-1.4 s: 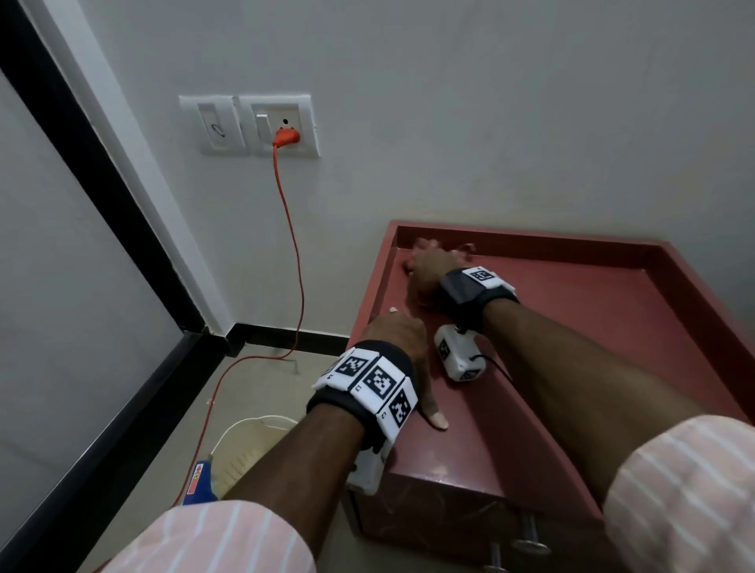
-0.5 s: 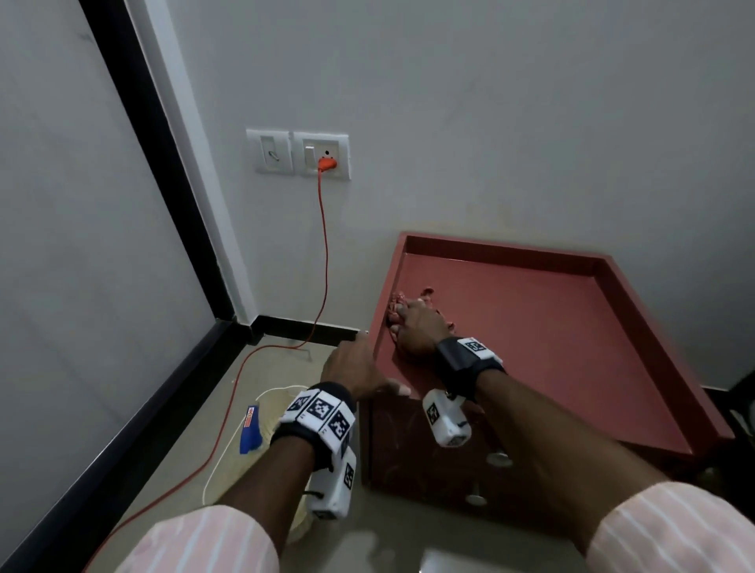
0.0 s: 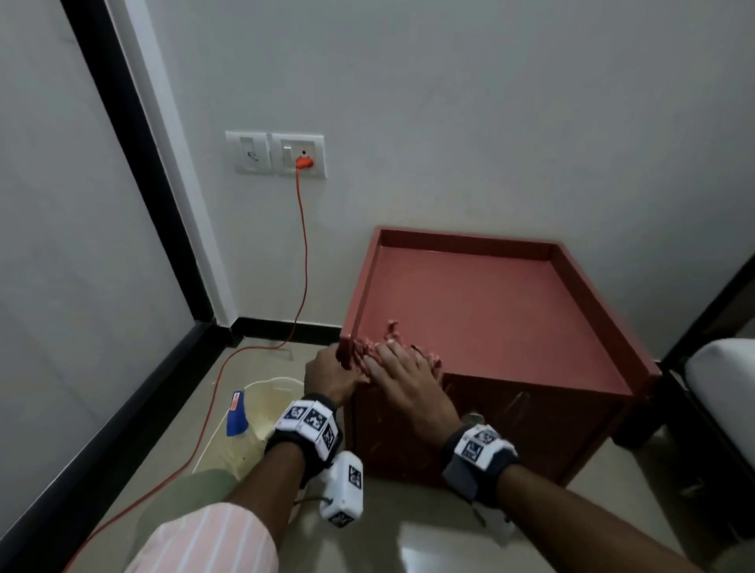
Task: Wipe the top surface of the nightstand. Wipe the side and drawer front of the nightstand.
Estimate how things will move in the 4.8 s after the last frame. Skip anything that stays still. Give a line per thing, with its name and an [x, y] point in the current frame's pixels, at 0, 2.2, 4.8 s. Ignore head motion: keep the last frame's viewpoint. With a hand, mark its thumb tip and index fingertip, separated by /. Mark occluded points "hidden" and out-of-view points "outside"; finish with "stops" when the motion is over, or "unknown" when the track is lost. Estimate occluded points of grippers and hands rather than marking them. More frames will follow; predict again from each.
red checked cloth: [389, 346] [406, 371] [412, 382]
left hand: [369, 370]/[362, 365] [385, 420]/[382, 423] [388, 405]/[387, 415]
right hand: [381, 398]/[370, 363] [426, 403]/[404, 395] [437, 407]/[412, 390]

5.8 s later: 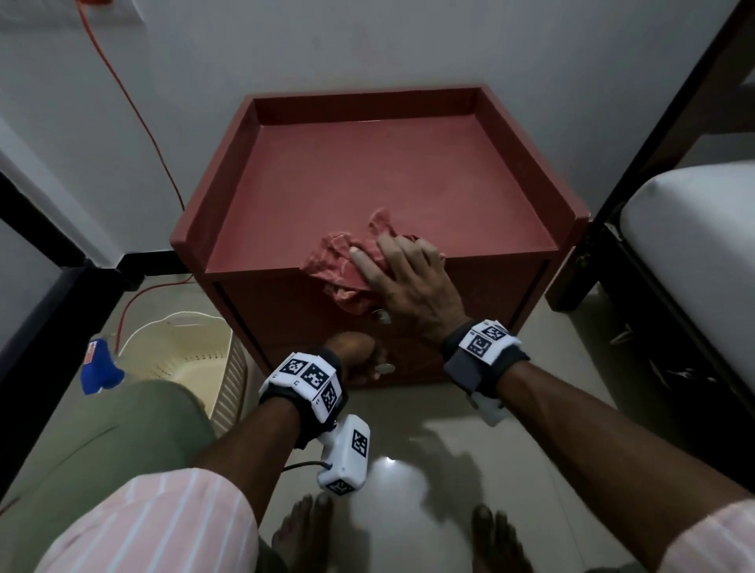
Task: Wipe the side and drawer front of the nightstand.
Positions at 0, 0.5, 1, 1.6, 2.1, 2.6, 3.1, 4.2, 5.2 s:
red checked cloth: [352, 262] [398, 278] [407, 322] [441, 317] [432, 312] [522, 285] [495, 332] [515, 327] [406, 328]
left hand: [375, 345]/[385, 356] [369, 330]/[381, 332] [347, 343]/[363, 346] [352, 347]/[363, 352] [378, 340]/[381, 346] [448, 335]/[439, 346] [445, 339]/[433, 348] [460, 340]/[448, 358] [370, 368]/[363, 379]
right hand: [361, 291]/[358, 242] [404, 313]/[404, 275] [412, 341]/[421, 307] [437, 331]/[455, 297] [445, 321]/[456, 293] [510, 283]/[545, 263] [461, 337]/[501, 318] [503, 330]/[521, 318] [422, 349]/[442, 308]

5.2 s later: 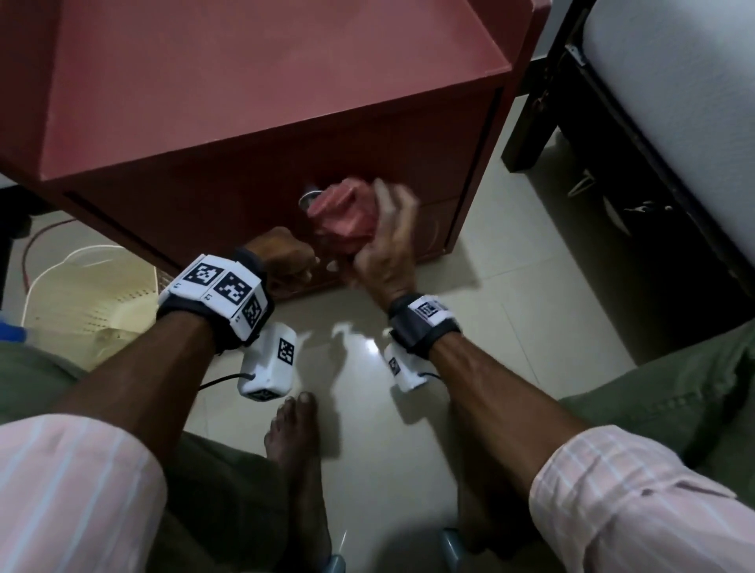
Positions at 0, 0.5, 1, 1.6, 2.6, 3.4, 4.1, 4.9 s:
red checked cloth: [346, 213] [297, 209] [312, 206] [323, 183] [324, 201] [441, 209] [465, 223] [434, 245]
left hand: [315, 267]/[309, 280] [295, 279]/[286, 280] [265, 281]/[253, 289] [290, 271]/[280, 276] [296, 271]/[283, 275] [348, 276]/[340, 283] [342, 282]/[338, 291] [379, 278]/[373, 284]
right hand: [368, 234]/[384, 181] [275, 245]/[285, 201] [294, 205]/[306, 183] [324, 267]/[271, 179] [339, 216]/[328, 176] [440, 222]/[459, 207] [464, 228]/[473, 232] [431, 243]/[437, 236]

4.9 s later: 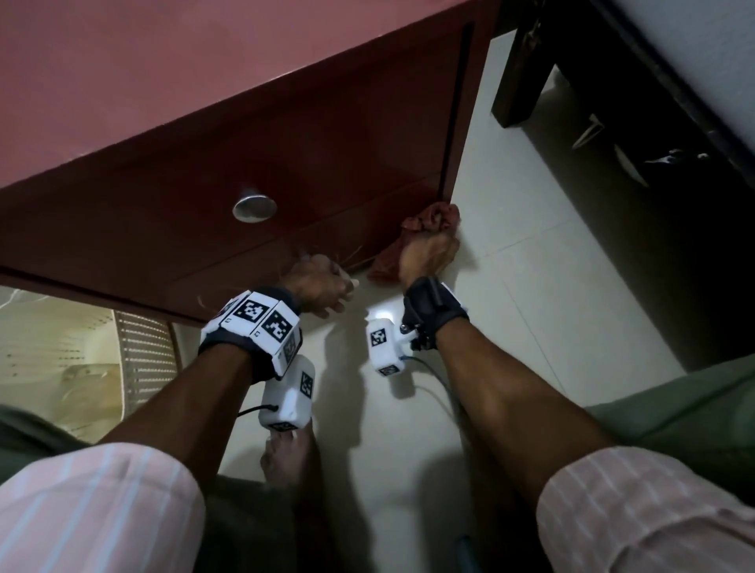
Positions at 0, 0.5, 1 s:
red checked cloth: [419, 230] [438, 229] [349, 264]
left hand: [357, 279]/[353, 286] [341, 290]/[344, 294] [344, 301]/[343, 306]
right hand: [416, 228]/[421, 219] [456, 221]/[451, 220] [352, 259]/[349, 262]

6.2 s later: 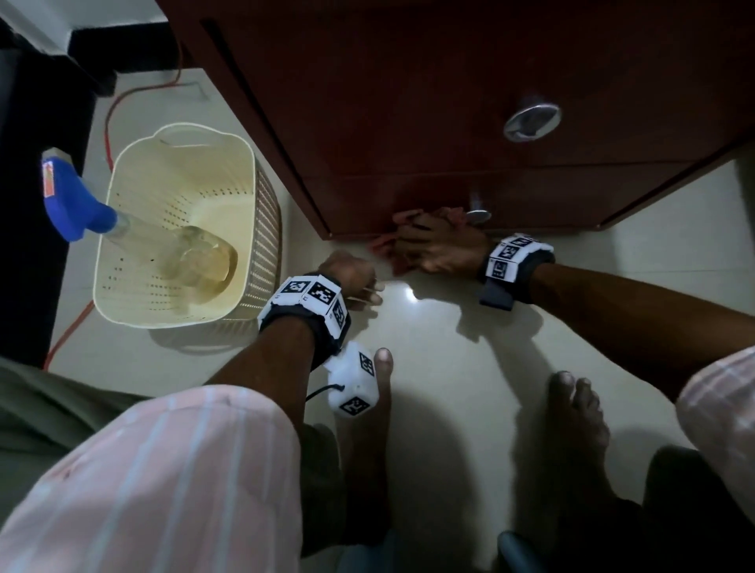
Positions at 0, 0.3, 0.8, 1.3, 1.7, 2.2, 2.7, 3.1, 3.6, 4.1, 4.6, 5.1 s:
red checked cloth: [415, 227] [413, 219] [483, 238] [428, 242] [581, 241] [495, 242] [475, 205] [453, 228] [452, 233] [450, 240] [445, 243] [471, 213]
left hand: [370, 278]/[379, 282] [377, 280]/[386, 282] [411, 261]/[419, 266] [420, 263]/[431, 273] [487, 260]/[488, 276] [443, 256]/[445, 267] [408, 258]/[392, 260] [403, 244]/[373, 254] [378, 258]/[346, 260] [391, 265]/[357, 271] [383, 272]/[351, 267] [389, 268]/[353, 265]
right hand: [414, 257]/[401, 241] [414, 257]/[404, 246] [500, 248]/[478, 241] [451, 271]/[436, 240] [600, 255]/[600, 223] [507, 242]/[508, 233] [452, 237]/[486, 203] [463, 212]/[465, 208] [472, 212]/[462, 209] [450, 222]/[444, 217] [442, 216]/[434, 212] [464, 213]/[469, 217]

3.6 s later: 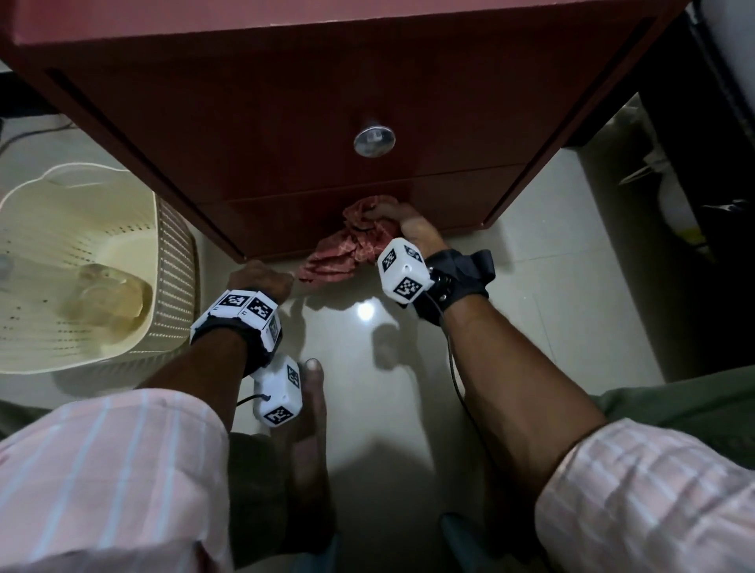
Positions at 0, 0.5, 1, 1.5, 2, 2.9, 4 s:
red checked cloth: [350, 242] [351, 248] [346, 252] [368, 223] [359, 252] [380, 239] [42, 242]
left hand: [290, 273]/[262, 279] [304, 278]/[274, 289] [297, 286]/[268, 286] [301, 281]/[268, 283] [306, 284]/[270, 289] [311, 283]/[280, 288] [245, 317]/[250, 317]
right hand: [366, 221]/[355, 220] [350, 233]/[340, 228] [341, 228]/[331, 225] [361, 224]/[368, 227] [347, 220]/[341, 218] [368, 218]/[365, 229] [76, 248]/[68, 228]

